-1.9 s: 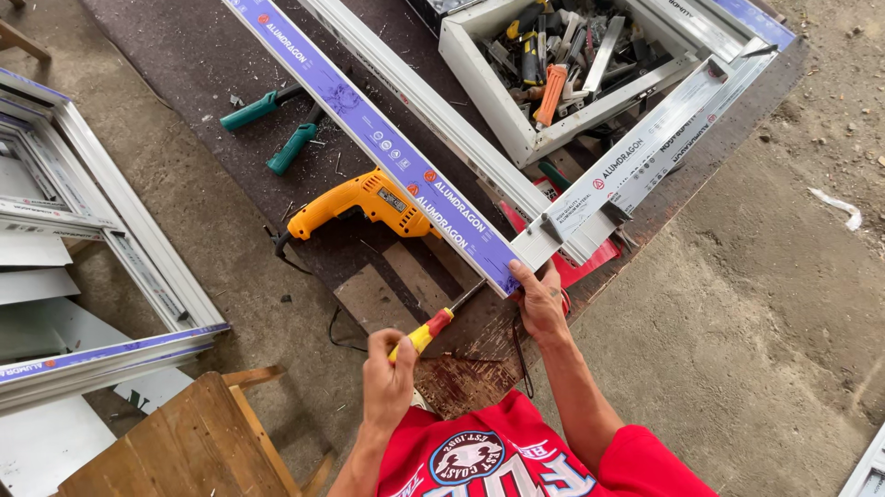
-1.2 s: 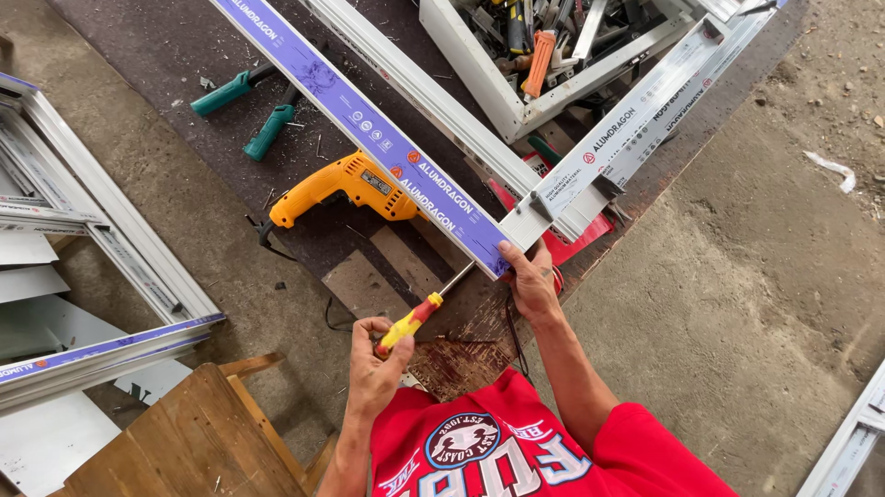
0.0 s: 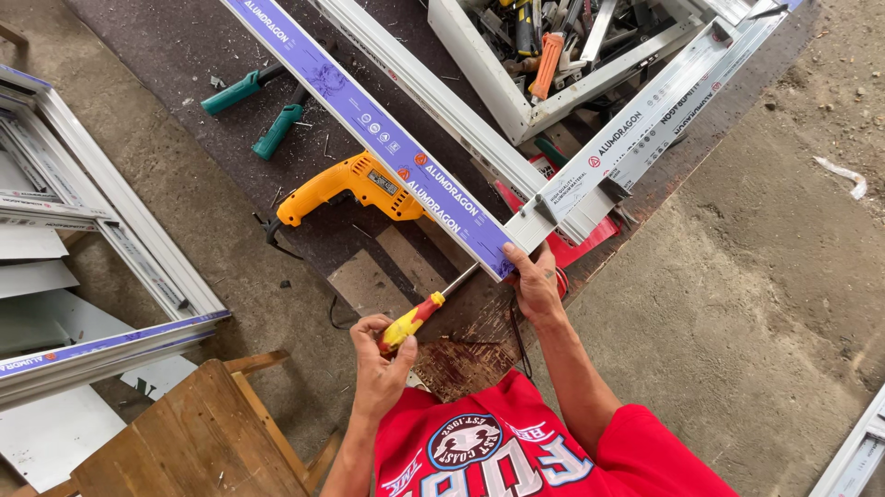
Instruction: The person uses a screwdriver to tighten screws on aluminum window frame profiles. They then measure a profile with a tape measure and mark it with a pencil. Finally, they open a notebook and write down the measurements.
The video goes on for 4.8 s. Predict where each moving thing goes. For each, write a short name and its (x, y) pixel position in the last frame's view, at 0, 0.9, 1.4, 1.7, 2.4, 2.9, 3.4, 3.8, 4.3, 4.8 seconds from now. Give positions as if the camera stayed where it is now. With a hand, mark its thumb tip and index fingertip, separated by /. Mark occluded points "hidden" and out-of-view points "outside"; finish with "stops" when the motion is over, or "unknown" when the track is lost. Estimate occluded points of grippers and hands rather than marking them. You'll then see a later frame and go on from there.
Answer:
yellow and red screwdriver: (423, 311) (428, 314) (431, 320) (403, 336) (422, 320) (484, 307) stops
short white aluminum profile: (622, 134) (622, 135) (622, 136) (613, 144) (612, 157) (592, 139) (643, 135) (604, 186) (582, 216) (629, 211)
long aluminum profile with purple film: (357, 108) (357, 108) (357, 108) (357, 108) (358, 128) (345, 119) (327, 140) (491, 213) stops
left hand: (404, 336)/(385, 323) (392, 322)/(402, 328) (403, 323)/(418, 328) (385, 348)/(394, 348) (479, 267)/(446, 254) (487, 264)/(471, 247) (448, 278)/(439, 262) (522, 337)/(502, 308) (498, 362)/(481, 340) (581, 387)/(564, 369)
right hand: (510, 246)/(518, 229) (510, 246)/(520, 229) (508, 249)/(517, 233) (529, 240)/(516, 239) (521, 229)/(522, 219) (536, 220)/(533, 215) (585, 225)/(577, 214) (542, 287)/(538, 272) (508, 318)/(511, 297) (571, 342)/(571, 320)

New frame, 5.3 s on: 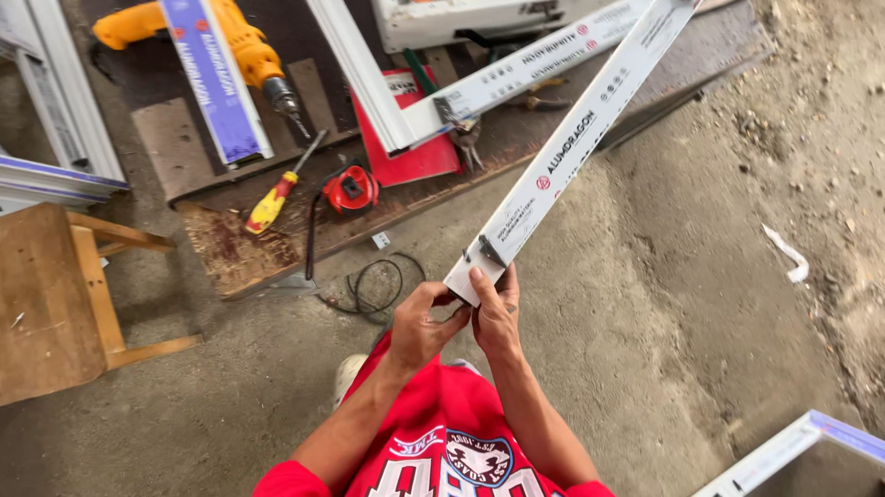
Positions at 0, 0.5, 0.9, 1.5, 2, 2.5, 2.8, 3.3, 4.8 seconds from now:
short white aluminum profile: (573, 142) (723, 88) (807, 15) outside outside (690, 73) (745, 46) (820, 6) outside
black roller insert with blue wheels: hidden (558, 220) (617, 153) (649, 114) (614, 72) (613, 55) stops
black roller insert with blue wheels: hidden hidden hidden hidden hidden hidden hidden (681, 82) (731, 73)
left hand: (467, 310)/(451, 289) (568, 232)/(558, 212) (620, 151)/(601, 147) (627, 136)/(611, 136) (595, 90)/(587, 95) outside (679, 15)/(663, 10) (726, 67)/(713, 55) (724, 98)/(713, 77)
right hand: (479, 272)/(489, 249) (639, 152)/(662, 135) (704, 89)/(728, 81) (715, 37)/(723, 32) (757, 54)/(748, 33) (770, 136)/(721, 121) (746, 119)/(706, 73) (709, 90)/(712, 43) (731, 56)/(741, 39)

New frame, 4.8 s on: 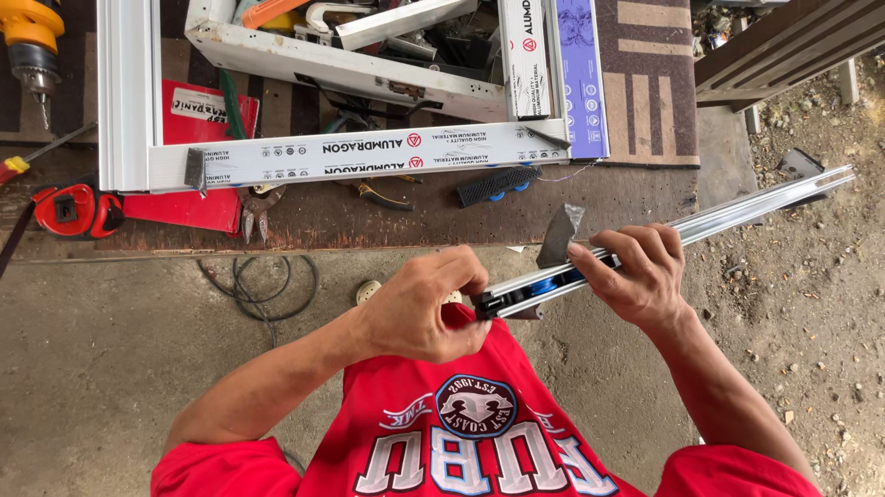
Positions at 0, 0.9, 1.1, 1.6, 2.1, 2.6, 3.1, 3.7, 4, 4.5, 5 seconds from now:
short white aluminum profile: (671, 236) (704, 237) (620, 222) (579, 195) (576, 215) stops
black roller insert with blue wheels: (532, 289) (409, 230) (444, 188) (445, 161) hidden hidden hidden hidden hidden hidden hidden
red and black tape measure: (76, 211) (76, 211) (76, 211) (76, 211) (91, 199) (225, 320) (264, 349) (293, 409) (259, 392) (173, 312) (168, 320)
red notebook: (194, 149) (194, 149) (194, 149) (194, 149) (194, 149) (194, 149) (194, 149) (194, 149) (194, 149) (172, 189) (126, 207)
left hand: (482, 325)/(473, 296) (372, 241)/(371, 233) (420, 197)/(419, 196) (237, 206)/(224, 198) (123, 222)/(49, 171) (187, 323)/(223, 291) (221, 354)/(233, 334) (250, 428)/(263, 402) (240, 390)/(242, 373) (174, 307)/(171, 280) (136, 310)/(180, 271)
right hand: (575, 257)/(569, 252) (610, 259)/(592, 220) (560, 256)/(529, 216) (501, 230)/(499, 193) (343, 278)/(328, 261) (372, 289)/(366, 295) (273, 341)/(282, 343) (248, 394)/(259, 391) (254, 281)/(258, 280) (196, 272)/(200, 219) (168, 250)/(164, 218)

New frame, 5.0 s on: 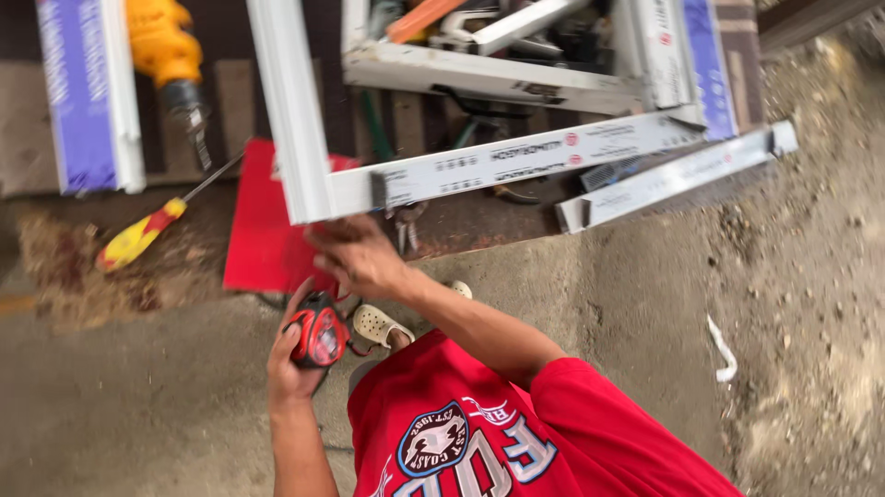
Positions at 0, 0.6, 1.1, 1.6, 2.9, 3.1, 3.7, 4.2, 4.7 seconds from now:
long aluminum profile with purple film: (86, 76) (86, 76) (86, 76) (86, 76) outside outside outside stops
red and black tape measure: (318, 335) (420, 267) (451, 232) (460, 206) (160, 328) (137, 326) (120, 380) (147, 300) (221, 308)
white and purple aluminum window frame: (528, 157) (528, 154) (599, 108) (539, 125) (542, 136) stops
orange electric drill: (160, 34) (160, 34) (160, 34) (160, 34) (160, 34) (160, 34) outside (72, 14) (123, 35)
left hand: (295, 329)/(310, 284) (394, 267)/(404, 216) (425, 241)/(406, 164) (453, 197)/(433, 154) (155, 323)/(171, 281) (137, 327)/(155, 282) (115, 372)/(113, 338) (160, 284)/(137, 256) (216, 306)/(208, 253)
right hand: (316, 264)/(304, 231) (603, 166)/(595, 157) (626, 165)/(631, 143) (543, 181)/(555, 150) (304, 119)/(311, 70) (303, 143)/(306, 80) (185, 60)/outside (147, 144)/(107, 86) (314, 239)/(311, 209)

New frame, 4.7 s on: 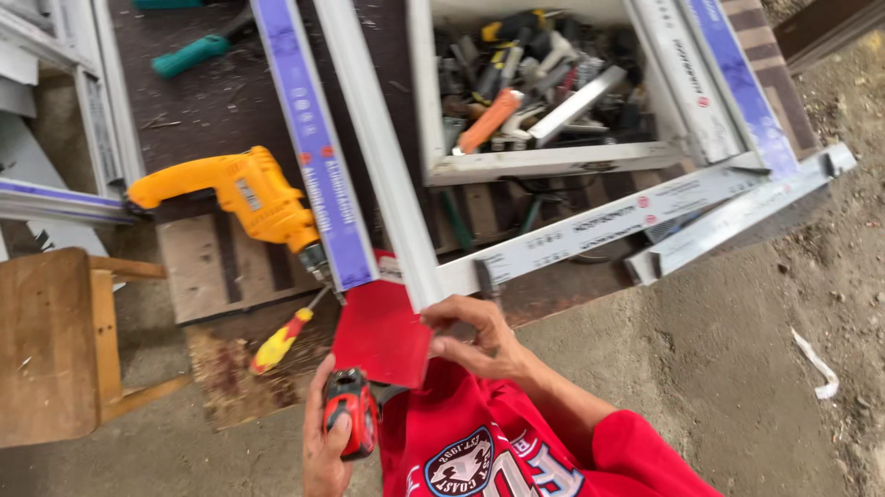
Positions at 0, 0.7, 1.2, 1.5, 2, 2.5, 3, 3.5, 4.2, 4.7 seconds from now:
red and black tape measure: (350, 414) (706, 367) (745, 367) (746, 264) (664, 334) (656, 396) outside outside outside outside
red notebook: (383, 331) (405, 324) stops
left hand: (347, 413)/(328, 360) (589, 220)/(584, 197) (698, 195)/(694, 184) (766, 297)/(709, 249) (670, 334)/(642, 316) (669, 385)/(628, 374) outside outside outside outside
right hand: (430, 345)/(420, 315) (704, 376)/(706, 342) (744, 375)/(751, 348) (813, 292)/(758, 247) (662, 171)/(660, 139) (692, 233)/(678, 197) (595, 210)/(594, 161) (590, 297)/(588, 284) outside outside

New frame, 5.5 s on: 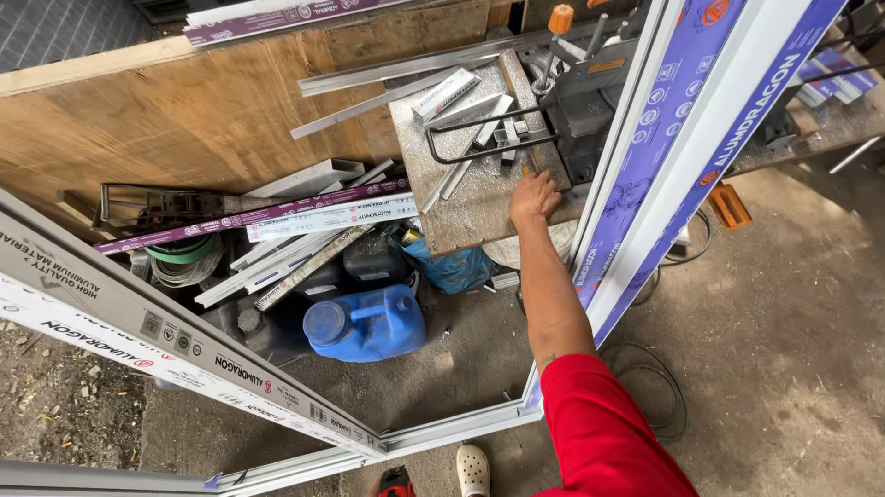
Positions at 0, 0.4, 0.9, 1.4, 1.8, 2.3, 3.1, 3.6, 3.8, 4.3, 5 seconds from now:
red and black tape measure: (396, 485) outside outside outside outside outside hidden hidden outside outside outside
orange pencil: (532, 164) (482, 290) outside outside hidden hidden hidden hidden hidden hidden hidden
left hand: (415, 469)/(389, 437) (405, 496)/(394, 462) outside outside outside outside outside unknown
right hand: (524, 175)/(537, 160) (485, 278)/(493, 276) outside outside outside unknown

